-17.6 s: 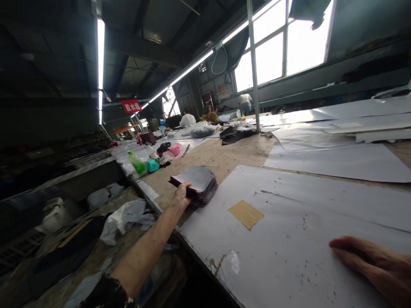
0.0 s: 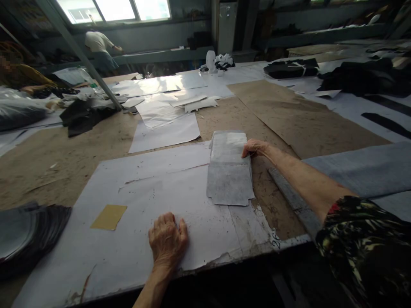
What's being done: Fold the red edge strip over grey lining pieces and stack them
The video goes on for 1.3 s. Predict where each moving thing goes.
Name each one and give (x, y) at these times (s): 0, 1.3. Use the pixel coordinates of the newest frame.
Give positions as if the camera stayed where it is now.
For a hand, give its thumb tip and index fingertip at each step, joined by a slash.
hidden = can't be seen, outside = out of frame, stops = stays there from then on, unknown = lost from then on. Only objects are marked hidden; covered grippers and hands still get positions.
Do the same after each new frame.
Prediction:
right hand: (238, 148)/(239, 150) (241, 164)/(243, 159)

